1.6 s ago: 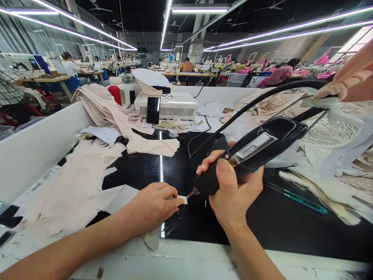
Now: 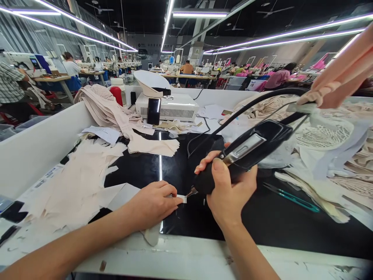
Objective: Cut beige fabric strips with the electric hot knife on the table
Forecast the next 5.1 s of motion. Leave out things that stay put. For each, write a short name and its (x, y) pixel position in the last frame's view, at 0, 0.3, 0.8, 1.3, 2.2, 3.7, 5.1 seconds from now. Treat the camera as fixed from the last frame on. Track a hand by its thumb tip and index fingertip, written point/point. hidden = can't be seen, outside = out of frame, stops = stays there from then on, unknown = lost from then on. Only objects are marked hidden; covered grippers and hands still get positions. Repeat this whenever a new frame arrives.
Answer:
black electric hot knife: (246, 150) (251, 154) (254, 154) (251, 154) (244, 151) (250, 160) (246, 165)
beige fabric piece: (140, 204) (139, 204) (141, 205) (140, 205) (140, 206) (138, 204) (142, 196)
left hand: (176, 204)/(181, 203) (171, 205)/(173, 205) (164, 205)/(167, 210) (172, 213)/(172, 208) (172, 210)/(173, 208) (162, 205)/(171, 198) (171, 244)/(172, 207)
right hand: (213, 156)/(224, 156) (215, 158)/(228, 154) (215, 160)/(231, 151) (214, 159)/(231, 150) (205, 156)/(222, 147) (210, 165)/(226, 154) (201, 166)/(221, 157)

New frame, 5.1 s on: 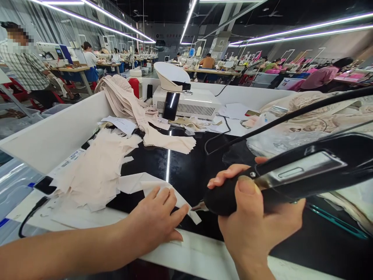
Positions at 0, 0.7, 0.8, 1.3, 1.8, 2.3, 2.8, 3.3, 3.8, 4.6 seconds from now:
black electric hot knife: (297, 173) (270, 154) (259, 151) (243, 146) (237, 142) (237, 142) (234, 140) (288, 161) (289, 171) (282, 172)
beige fabric piece: (155, 189) (154, 186) (153, 186) (152, 184) (151, 182) (151, 182) (150, 181) (160, 199) (158, 207) (156, 211)
left hand: (181, 240)/(185, 205) (177, 239)/(184, 206) (177, 239)/(184, 206) (175, 238)/(182, 208) (175, 239)/(182, 209) (176, 240)/(182, 209) (166, 204)/(175, 198) (158, 203)/(158, 200) (159, 202)/(156, 203) (165, 202)/(174, 208)
right hand: (233, 168)/(258, 161) (221, 156)/(239, 148) (216, 155)/(233, 147) (207, 150)/(222, 144) (204, 147)/(219, 140) (203, 146)/(217, 141) (202, 144)/(215, 144) (227, 162)/(244, 151) (234, 171)/(247, 159) (228, 172)/(243, 159)

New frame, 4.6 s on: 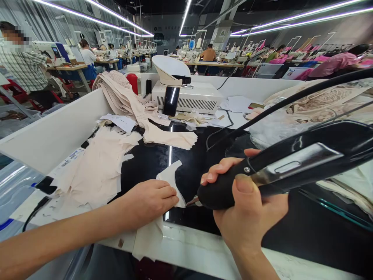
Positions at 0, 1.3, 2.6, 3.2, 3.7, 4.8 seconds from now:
black electric hot knife: (291, 166) (291, 167) (249, 139) (275, 158) (275, 159) (263, 148)
beige fabric piece: (159, 208) (156, 211) (158, 210) (163, 220) (163, 221) (165, 223)
left hand: (167, 199)/(176, 205) (169, 202)/(183, 205) (163, 201)/(183, 206) (173, 211)/(178, 210) (173, 214)/(179, 206) (172, 216)/(179, 207)
right hand: (232, 167)/(248, 153) (231, 169)/(247, 152) (206, 145)/(224, 137) (219, 162)/(236, 149) (219, 162)/(237, 150) (212, 156)/(232, 144)

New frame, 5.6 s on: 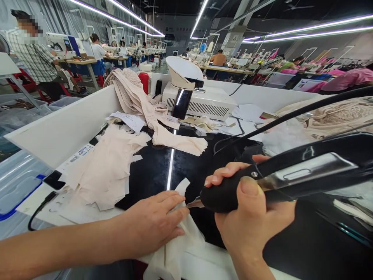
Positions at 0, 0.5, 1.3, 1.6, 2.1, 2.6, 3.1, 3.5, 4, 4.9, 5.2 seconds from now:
black electric hot knife: (302, 171) (314, 179) (320, 183) (318, 184) (298, 168) (286, 159) (260, 155) (290, 178) outside stops
beige fabric piece: (175, 237) (176, 234) (177, 233) (177, 233) (178, 233) (178, 232) (180, 234) (182, 238) outside (190, 198) (191, 166)
left hand: (185, 230)/(189, 211) (168, 190)/(185, 199) (165, 192)/(185, 205) (169, 199)/(184, 210) (167, 199)/(184, 210) (167, 199)/(184, 211) (155, 195)/(181, 211) (165, 182)/(177, 197) (178, 200)/(172, 205) (160, 147)/(162, 157) (168, 142)/(168, 151)
right hand: (237, 169)/(257, 158) (242, 175)/(261, 163) (244, 178)/(267, 165) (243, 178)/(265, 165) (235, 169)/(260, 158) (229, 159)/(251, 152) (222, 156)/(237, 158) (242, 171)/(263, 163) (294, 216)/(287, 182) (171, 160)/(172, 168) (180, 141)/(173, 151)

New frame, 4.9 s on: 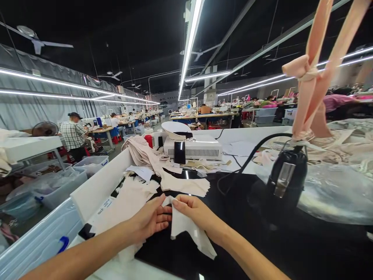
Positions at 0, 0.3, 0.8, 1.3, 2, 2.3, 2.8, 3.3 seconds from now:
beige fabric piece: (186, 226) (185, 202) (189, 194) (186, 180) (180, 183) stops
beige fabric piece: hidden hidden hidden hidden hidden (125, 219) (126, 216) (134, 219)
left hand: (166, 192)/(170, 203) (172, 187)/(173, 196) (180, 180)/(175, 181) (169, 170)/(167, 170) (170, 181)/(173, 180) (154, 175)/(156, 176) (135, 188)/(131, 191) (154, 197)/(152, 201)
right hand: (172, 200)/(177, 210) (177, 185)/(176, 194) (184, 180)/(182, 189) (197, 173)/(199, 173) (191, 186)/(186, 189) (189, 193)/(184, 194) (178, 205)/(174, 209) (160, 200)/(155, 207)

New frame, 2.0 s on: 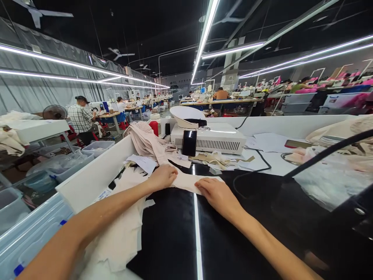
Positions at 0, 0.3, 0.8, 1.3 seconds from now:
beige fabric piece: hidden (122, 213) (123, 210) (129, 220)
left hand: (175, 176)/(178, 174) (156, 167)/(159, 169) (134, 181)/(130, 184) (153, 197)/(151, 200)
right hand: (200, 184)/(194, 186) (197, 192)/(191, 192) (183, 206)/(177, 210) (160, 203)/(155, 207)

